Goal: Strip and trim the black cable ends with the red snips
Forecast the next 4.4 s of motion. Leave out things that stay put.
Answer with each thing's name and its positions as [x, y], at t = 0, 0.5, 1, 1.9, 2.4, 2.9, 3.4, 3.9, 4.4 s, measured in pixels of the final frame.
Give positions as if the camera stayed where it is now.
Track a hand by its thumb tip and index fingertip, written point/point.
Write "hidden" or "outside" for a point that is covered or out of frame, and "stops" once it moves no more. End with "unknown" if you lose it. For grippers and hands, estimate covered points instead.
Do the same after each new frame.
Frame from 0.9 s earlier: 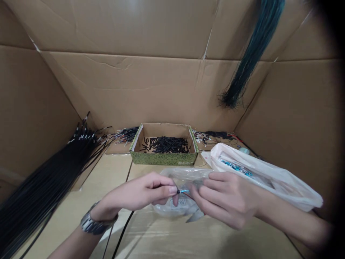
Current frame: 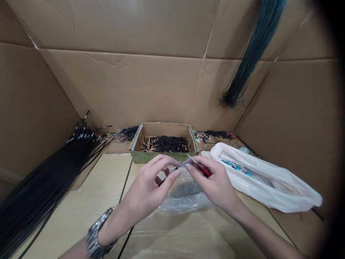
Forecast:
red snips: [200, 167] [199, 179] [198, 180] [195, 174] [188, 174] [193, 186] [210, 180] [214, 178] [225, 190]
black cable: [132, 229] [141, 217] [145, 219] [147, 218] [145, 220] [147, 216] [165, 207] [165, 210] [173, 188]
left hand: [178, 172]/[182, 167] [172, 175]/[179, 176] [178, 183]/[179, 185] [173, 182]/[177, 184] [170, 181]/[173, 185] [173, 187]/[176, 186] [186, 188]/[180, 201] [187, 183]/[185, 200] [190, 185]/[190, 199]
right hand: [186, 165]/[184, 169] [191, 175]/[181, 175] [190, 177]/[182, 181] [182, 173]/[188, 184] [178, 174]/[181, 183] [189, 184]/[180, 185] [198, 177]/[195, 177] [201, 175]/[199, 180] [214, 195]/[204, 174]

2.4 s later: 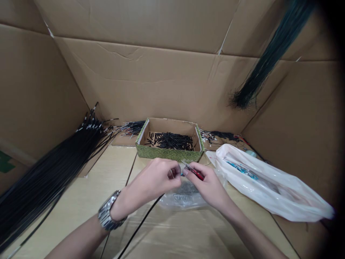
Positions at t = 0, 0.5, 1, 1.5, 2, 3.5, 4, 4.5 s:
red snips: [194, 171] [198, 183] [217, 179] [221, 177] [233, 190] hidden hidden [215, 199]
black cable: [149, 212] [151, 208] [170, 201] [170, 204] [178, 184] [180, 196] stops
left hand: [176, 177]/[178, 181] [178, 183]/[181, 182] [192, 185]/[185, 197] [193, 181]/[190, 196] [197, 182]/[195, 196] [196, 192]/[199, 202] [196, 193]/[196, 205] [194, 195]/[192, 210]
right hand: [184, 170]/[186, 180] [194, 181]/[184, 182] [204, 175]/[201, 175] [207, 174]/[205, 178] [221, 195]/[211, 173] [216, 194]/[213, 191] [215, 196]/[212, 193] [213, 199]/[209, 197]

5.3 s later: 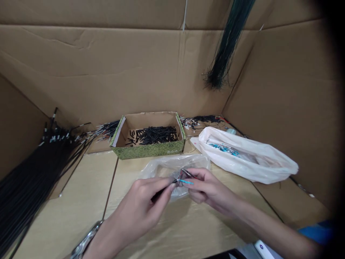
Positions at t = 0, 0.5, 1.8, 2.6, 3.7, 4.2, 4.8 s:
red snips: [190, 175] [190, 196] [197, 186] [247, 146] hidden hidden [154, 180]
black cable: [159, 194] [158, 193] [158, 199] [147, 172] [221, 145] [112, 181] [133, 189]
left hand: [173, 189]/[177, 196] [176, 187]/[169, 207] [175, 191]/[173, 209] [162, 165]/[166, 172] [152, 173]/[167, 154] [102, 160]/[127, 163] [134, 187]/[146, 194]
right hand: [182, 182]/[180, 185] [193, 190]/[183, 184] [180, 187]/[185, 190] [238, 143]/[236, 147] [283, 143]/[283, 149] unknown

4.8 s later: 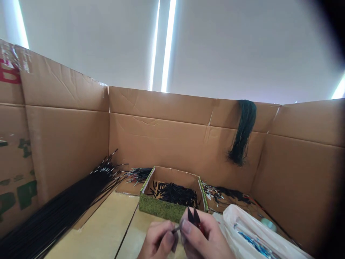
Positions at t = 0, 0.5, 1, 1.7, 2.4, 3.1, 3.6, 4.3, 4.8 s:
red snips: [197, 222] [194, 222] [197, 212] [198, 208] [188, 212] [189, 207] [184, 211] [187, 207] [190, 205]
black cable: [175, 230] [174, 226] [176, 217] [174, 228] [178, 238] [181, 235] [176, 240] [176, 236] [178, 239]
left hand: [174, 230]/[172, 252] [170, 215]/[170, 235] [174, 215]/[169, 239] [172, 219]/[167, 247] [178, 211]/[171, 228] [175, 210]/[175, 228] [167, 218]/[162, 232] [170, 210]/[163, 237] [172, 206]/[168, 230]
right hand: [184, 217]/[183, 230] [177, 223]/[178, 231] [182, 209]/[185, 221] [181, 207]/[181, 213] [172, 210]/[177, 218] [179, 210]/[181, 216] [176, 222]/[177, 218] [174, 212]/[177, 215] [178, 205]/[181, 212]

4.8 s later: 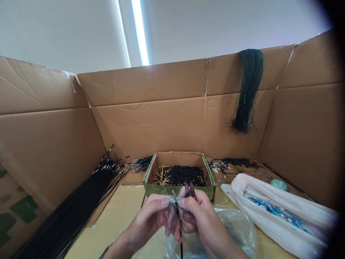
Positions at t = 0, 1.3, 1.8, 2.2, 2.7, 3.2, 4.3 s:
red snips: [190, 193] [194, 189] [192, 195] [195, 191] [193, 190] [195, 194] [215, 192]
black cable: [181, 234] [176, 237] [180, 235] [181, 239] [181, 247] [178, 240] [190, 214]
left hand: [169, 199]/[169, 225] [174, 198]/[176, 225] [171, 200]/[174, 220] [176, 195]/[172, 217] [178, 201]/[179, 224] [173, 204]/[174, 232] [192, 212]/[194, 222]
right hand: [175, 196]/[181, 202] [177, 191]/[184, 200] [173, 196]/[182, 208] [178, 190]/[182, 200] [177, 191]/[185, 205] [181, 197]/[186, 208] [195, 191]/[203, 203]

